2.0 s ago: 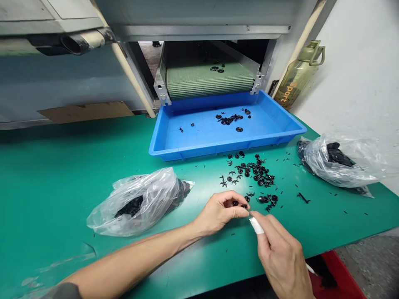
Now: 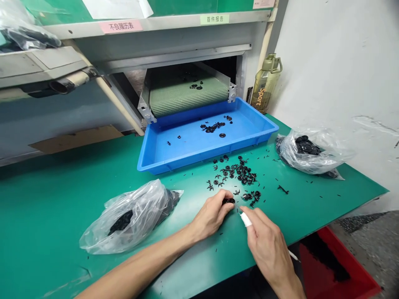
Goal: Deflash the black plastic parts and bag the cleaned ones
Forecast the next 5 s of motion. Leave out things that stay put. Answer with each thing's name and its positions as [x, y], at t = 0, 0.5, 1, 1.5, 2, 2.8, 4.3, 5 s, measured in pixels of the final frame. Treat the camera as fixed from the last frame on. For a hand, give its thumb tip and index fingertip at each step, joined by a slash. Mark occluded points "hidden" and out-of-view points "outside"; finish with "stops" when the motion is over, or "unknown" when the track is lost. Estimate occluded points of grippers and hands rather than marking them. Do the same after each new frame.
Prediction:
white-handled trimming knife: [241, 211] [238, 210] [234, 207] [247, 201] [246, 202] [241, 217] [244, 202] [259, 202]
small black plastic part: hidden hidden hidden hidden [219, 180] [230, 205] [227, 199] hidden
left hand: [232, 203]/[233, 198] [235, 204]/[233, 200] [233, 203]/[232, 202] [220, 188]/[221, 190] [219, 182]/[219, 182] [234, 208]/[233, 202] [234, 203]/[237, 196] [251, 199]/[245, 200]
right hand: [253, 221]/[240, 207] [247, 217]/[238, 205] [244, 215]/[235, 204] [257, 209]/[247, 202] [255, 209]/[246, 202] [253, 224]/[240, 211] [255, 209]/[243, 204] [270, 210]/[260, 205]

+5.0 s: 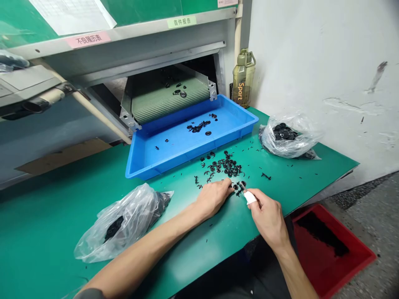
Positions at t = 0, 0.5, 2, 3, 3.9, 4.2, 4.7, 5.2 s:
white-handled trimming knife: [243, 191] [236, 201] [232, 191] [235, 192] [282, 167] [253, 175] [257, 170] [255, 177]
clear plastic bag of black parts: [122, 224] [122, 224] [122, 224] [135, 218] [135, 209] [143, 206] [141, 209] [141, 209]
pile of small black plastic parts: [227, 167] [227, 167] [227, 167] [227, 167] [227, 167] [227, 167] [227, 167] [234, 174]
small black plastic part: [234, 187] [223, 193] [219, 190] hidden hidden hidden hidden hidden
left hand: [235, 189]/[230, 192] [222, 187]/[224, 197] [222, 190]/[227, 189] [129, 218]/[133, 216] [161, 203]/[165, 199] [158, 211]/[154, 198] [207, 160]/[211, 159] [225, 168]/[231, 170]
right hand: [252, 197]/[244, 194] [246, 205]/[235, 198] [243, 197]/[231, 195] [241, 202]/[237, 196] [286, 173]/[283, 170] [261, 179]/[257, 175] [265, 177]/[259, 173] [261, 181]/[256, 175]

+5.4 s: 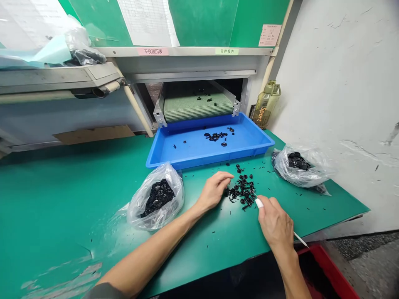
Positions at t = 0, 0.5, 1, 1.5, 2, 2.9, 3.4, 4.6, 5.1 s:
white-handled trimming knife: [256, 199] [241, 206] [229, 210] [230, 211] [227, 210] [244, 202] [236, 210] [235, 207] [233, 206]
small black plastic part: hidden [219, 197] [223, 202] [226, 206] [223, 204] hidden hidden hidden hidden
small black plastic part: hidden hidden hidden hidden hidden [228, 193] [230, 201] [229, 201] [227, 198]
left hand: [231, 182]/[236, 182] [220, 198]/[222, 192] [226, 207]/[225, 200] [227, 208]/[232, 205] [229, 208]/[230, 205] [226, 195]/[230, 193] [234, 205]/[230, 202] [234, 206]/[234, 203] [233, 202]/[231, 198]
right hand: [264, 205]/[259, 197] [248, 215]/[242, 202] [235, 219]/[230, 211] [240, 219]/[231, 210] [234, 217]/[229, 209] [248, 205]/[244, 209] [244, 215]/[236, 208] [244, 212]/[233, 209] [238, 212]/[233, 203]

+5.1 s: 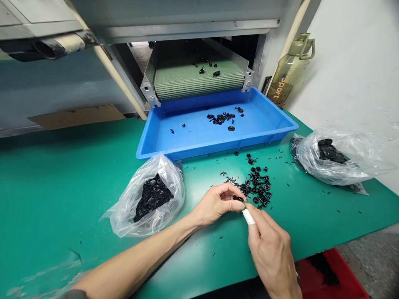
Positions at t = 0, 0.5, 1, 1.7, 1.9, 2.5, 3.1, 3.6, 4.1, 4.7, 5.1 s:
white-handled trimming knife: [244, 208] [243, 207] [247, 204] [266, 195] [265, 195] [265, 202] [247, 226] [246, 223] [247, 222] [245, 210] [260, 200]
small black plastic part: [236, 153] [236, 153] [236, 153] [236, 153] [235, 153] [240, 191] [237, 214] [241, 213] [241, 211] [241, 206] hidden
left hand: [247, 207]/[243, 199] [246, 207]/[239, 199] [247, 205]/[243, 200] [231, 162]/[232, 169] [238, 156]/[236, 155] [246, 190]/[242, 189] [250, 225]/[238, 214] [247, 218]/[246, 214] [247, 217]/[245, 212] [243, 207]/[247, 208] [238, 181]/[235, 194]
right hand: [253, 218]/[245, 204] [252, 218]/[242, 204] [260, 211]/[245, 208] [277, 206]/[267, 197] [275, 206]/[267, 198] [276, 213]/[264, 200] [259, 233]/[246, 219] [255, 236]/[246, 216] [254, 235]/[249, 214] [262, 221]/[245, 207] [269, 211]/[261, 200]

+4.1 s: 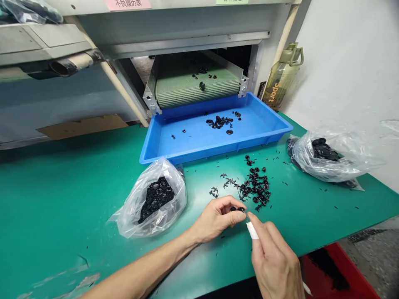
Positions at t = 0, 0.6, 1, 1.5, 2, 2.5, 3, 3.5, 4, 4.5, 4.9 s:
white-handled trimming knife: [247, 220] [245, 209] [259, 199] [261, 199] [259, 202] [249, 213] [246, 211] [247, 210] [255, 202] [258, 207] [256, 205]
small black plastic part: hidden hidden hidden [250, 181] [250, 195] [244, 204] [242, 203] [243, 204] [242, 202] hidden hidden
left hand: [246, 215]/[245, 211] [242, 206]/[247, 207] [237, 181]/[235, 194] [251, 184]/[246, 186] [251, 190]/[247, 194] [244, 204]/[247, 203] [246, 205]/[247, 204] [246, 206]/[250, 207] [244, 202]/[247, 201] [237, 202]/[237, 206] [158, 191]/[165, 189]
right hand: [254, 233]/[249, 213] [262, 219]/[245, 207] [268, 210]/[260, 199] [271, 210]/[261, 200] [270, 214]/[260, 203] [258, 224]/[249, 209] [254, 224]/[248, 208] [259, 217]/[248, 222] [266, 211]/[255, 200] [266, 214]/[258, 206] [265, 215]/[256, 206]

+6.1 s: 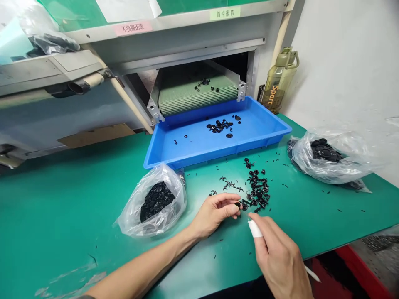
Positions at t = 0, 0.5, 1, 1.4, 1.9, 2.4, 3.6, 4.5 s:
white-handled trimming knife: [249, 219] [240, 211] [241, 213] [261, 204] [262, 204] [261, 206] [241, 210] [268, 203]
small black plastic part: hidden hidden hidden hidden [247, 204] [242, 204] [238, 204] [236, 194]
left hand: [240, 208]/[241, 202] [241, 210]/[243, 205] [239, 209]/[245, 209] [236, 202]/[240, 202] [245, 207]/[250, 206] [244, 207]/[245, 205] [240, 207]/[240, 202] [236, 190]/[239, 194]
right hand: [260, 228]/[249, 215] [247, 221]/[240, 210] [253, 219]/[243, 222] [270, 213]/[260, 202] [273, 212]/[264, 203] [272, 216]/[262, 205] [249, 222]/[242, 210] [276, 214]/[266, 201]

